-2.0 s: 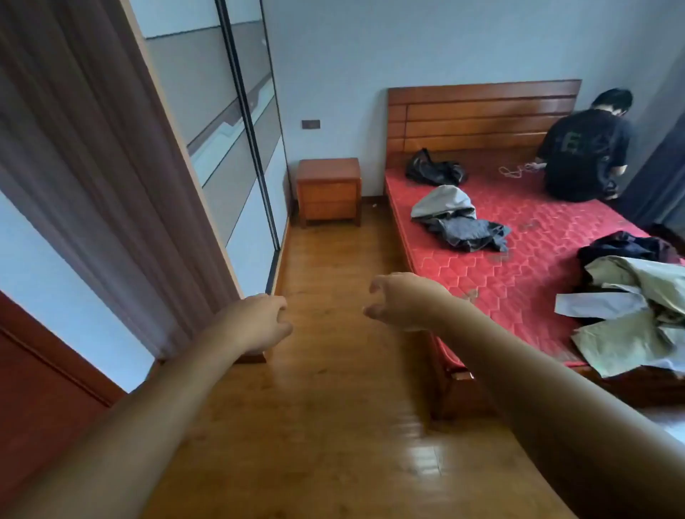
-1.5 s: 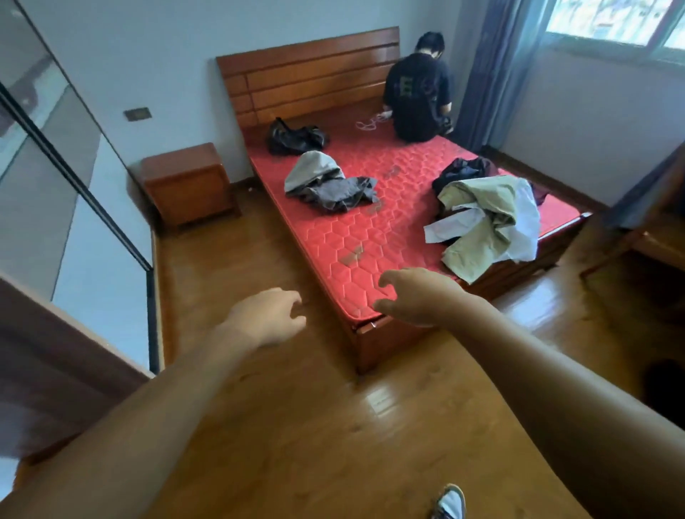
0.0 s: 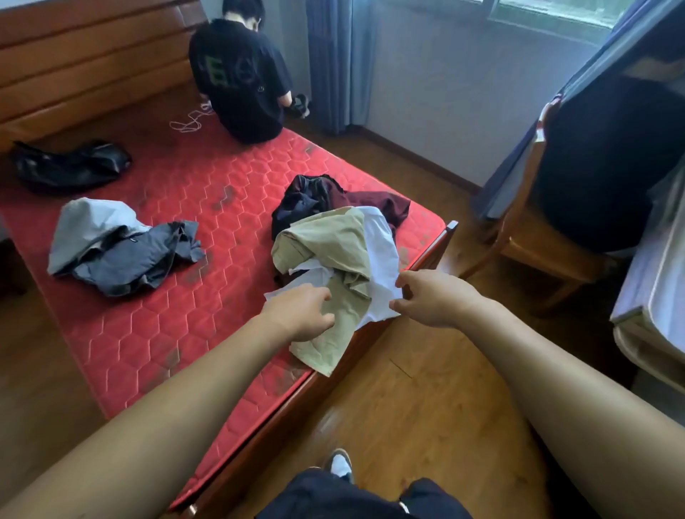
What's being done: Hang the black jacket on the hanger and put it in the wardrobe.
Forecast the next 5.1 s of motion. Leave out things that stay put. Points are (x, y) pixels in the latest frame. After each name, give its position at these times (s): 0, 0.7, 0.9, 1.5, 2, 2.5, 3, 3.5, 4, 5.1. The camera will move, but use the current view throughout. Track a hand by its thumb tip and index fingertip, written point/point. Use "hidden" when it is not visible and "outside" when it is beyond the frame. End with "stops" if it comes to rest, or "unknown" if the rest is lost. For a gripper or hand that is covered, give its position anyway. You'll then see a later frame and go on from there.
khaki garment: (330, 273) (330, 273) (330, 273) (323, 255) (316, 272) (240, 286) (200, 315) stops
white shirt: (380, 262) (380, 262) (380, 262) (378, 257) (365, 257) (278, 252) (249, 281) stops
left hand: (332, 313)/(329, 293) (355, 217)/(347, 211) (358, 211)/(352, 201) (355, 233)/(361, 207) (338, 236)/(339, 233) (221, 239)/(214, 240) (190, 280)/(178, 266) (272, 236)/(264, 225) (314, 223)/(302, 214) (320, 223)/(310, 210)
right hand: (387, 299)/(394, 283) (385, 199)/(385, 194) (384, 201)/(384, 197) (379, 239)/(385, 233) (351, 234)/(346, 238) (236, 236)/(229, 230) (238, 262)/(230, 258) (321, 223)/(319, 218) (347, 202)/(347, 198) (345, 180)/(334, 176)

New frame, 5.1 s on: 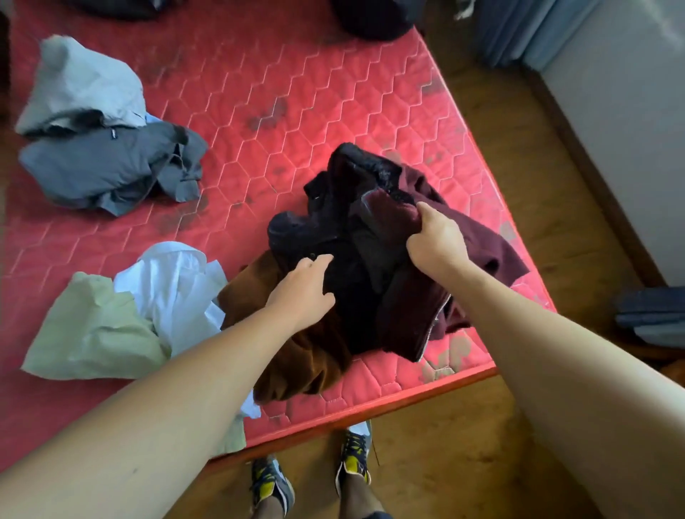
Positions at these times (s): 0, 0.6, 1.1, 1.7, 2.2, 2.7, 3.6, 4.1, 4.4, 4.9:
maroon jacket with black lining: (412, 262) (469, 187) (402, 113) hidden hidden hidden hidden hidden hidden hidden
left hand: (331, 292)/(330, 253) (381, 162)/(365, 74) unknown
right hand: (422, 241)/(408, 212) outside unknown

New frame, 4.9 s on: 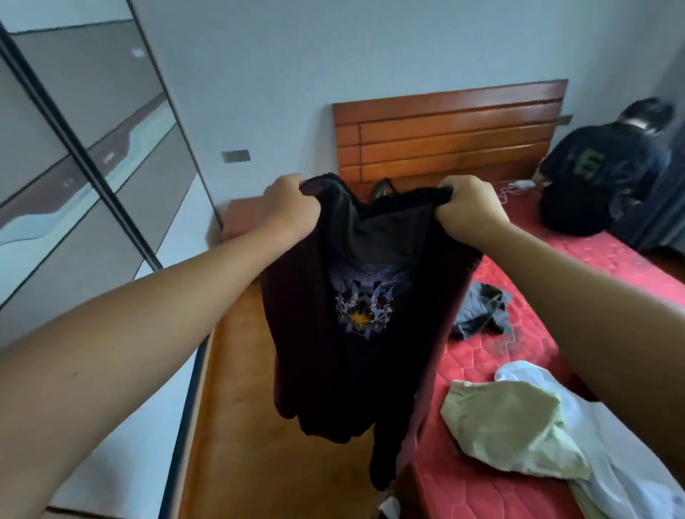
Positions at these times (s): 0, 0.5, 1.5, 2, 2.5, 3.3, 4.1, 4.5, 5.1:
maroon jacket with black lining: (359, 316) (474, 302) (482, 391) (438, 344) stops
sliding wardrobe door: (64, 257) (64, 257) (64, 257) (64, 257) (64, 257) (64, 257) outside outside outside
left hand: (299, 209)/(305, 208) (462, 188)/(470, 188) (471, 300)/(474, 295) (423, 254)/(422, 241) (241, 250)/(227, 239) outside outside outside outside
right hand: (444, 211)/(439, 208) (568, 214)/(563, 207) (528, 340)/(544, 338) (469, 255)/(475, 244) (272, 220)/(272, 212) outside outside outside (31, 133)/(12, 115)

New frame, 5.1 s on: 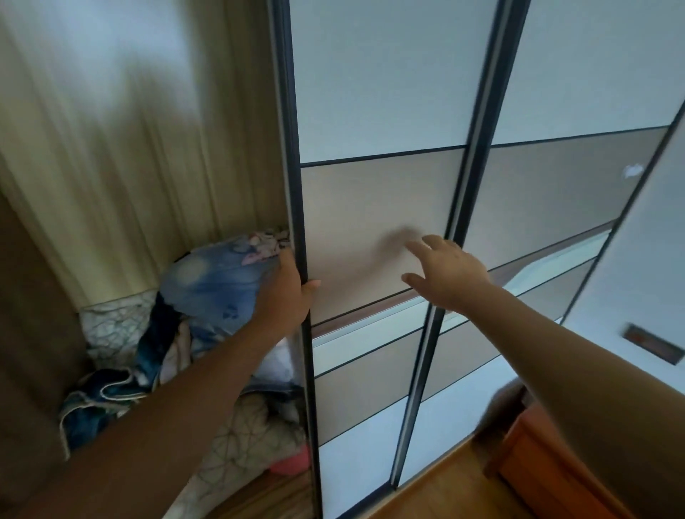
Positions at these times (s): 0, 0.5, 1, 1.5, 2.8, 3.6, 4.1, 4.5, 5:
sliding wardrobe door: (375, 257) (436, 236) (430, 122) stops
left hand: (318, 280)/(294, 255) (404, 255)/(386, 236) (404, 276)/(386, 244) (605, 469)/(608, 449) unknown
right hand: (404, 274)/(409, 240) (489, 295)/(494, 286) (520, 332)/(533, 328) outside unknown

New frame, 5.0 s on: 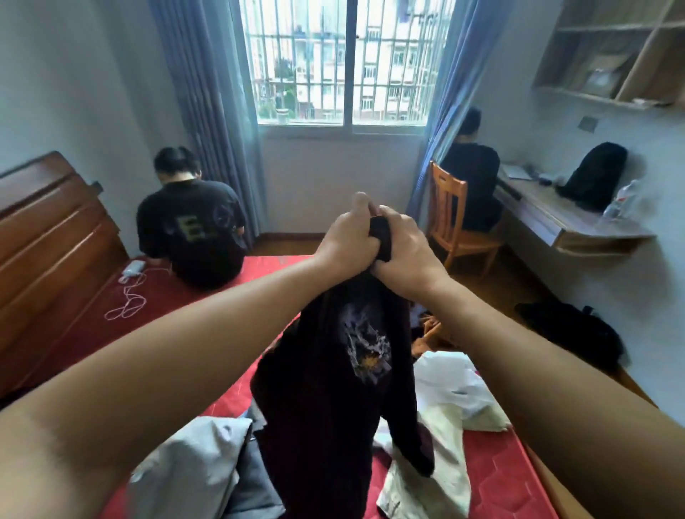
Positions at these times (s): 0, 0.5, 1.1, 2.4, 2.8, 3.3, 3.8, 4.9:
maroon jacket with black lining: (342, 380) (295, 422) (326, 407) hidden hidden hidden hidden hidden
left hand: (365, 243)/(370, 218) (261, 308)/(247, 281) (23, 391)/(47, 347) unknown
right hand: (373, 266)/(375, 212) (319, 216)/(303, 204) (300, 229)/(284, 226) unknown

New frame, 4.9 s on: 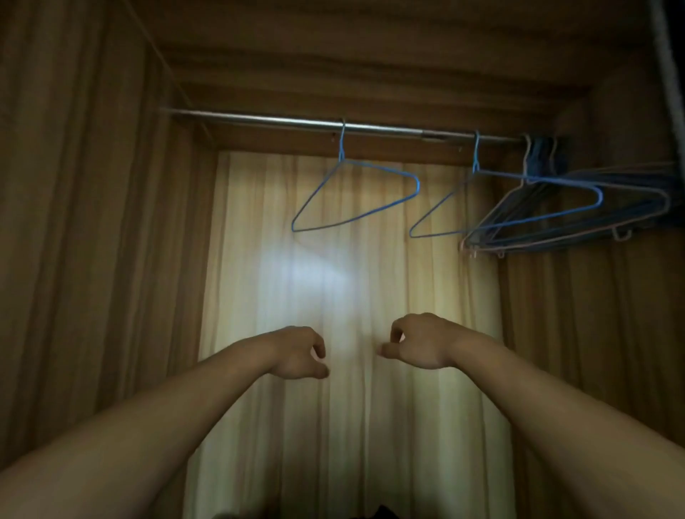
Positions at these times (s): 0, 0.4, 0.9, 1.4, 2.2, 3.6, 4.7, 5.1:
maroon jacket with black lining: (380, 513) (380, 513) (380, 513) (380, 513) outside outside outside (357, 478)
blue wire hanger: (351, 193) (351, 193) (343, 171) (320, 276) outside outside (349, 448) (373, 386)
left hand: (330, 369)/(323, 352) (325, 323)/(320, 308) (276, 309)/(276, 294) (278, 275)/(260, 256) (274, 500)/(272, 516) outside/(223, 506) (302, 480)/(304, 469) (324, 395)/(324, 393)
right hand: (374, 346)/(398, 349) (398, 160)/(420, 172) (399, 156)/(385, 164) (406, 273)/(397, 283) outside outside/(360, 499) (367, 426)/(389, 420) (375, 385)/(405, 381)

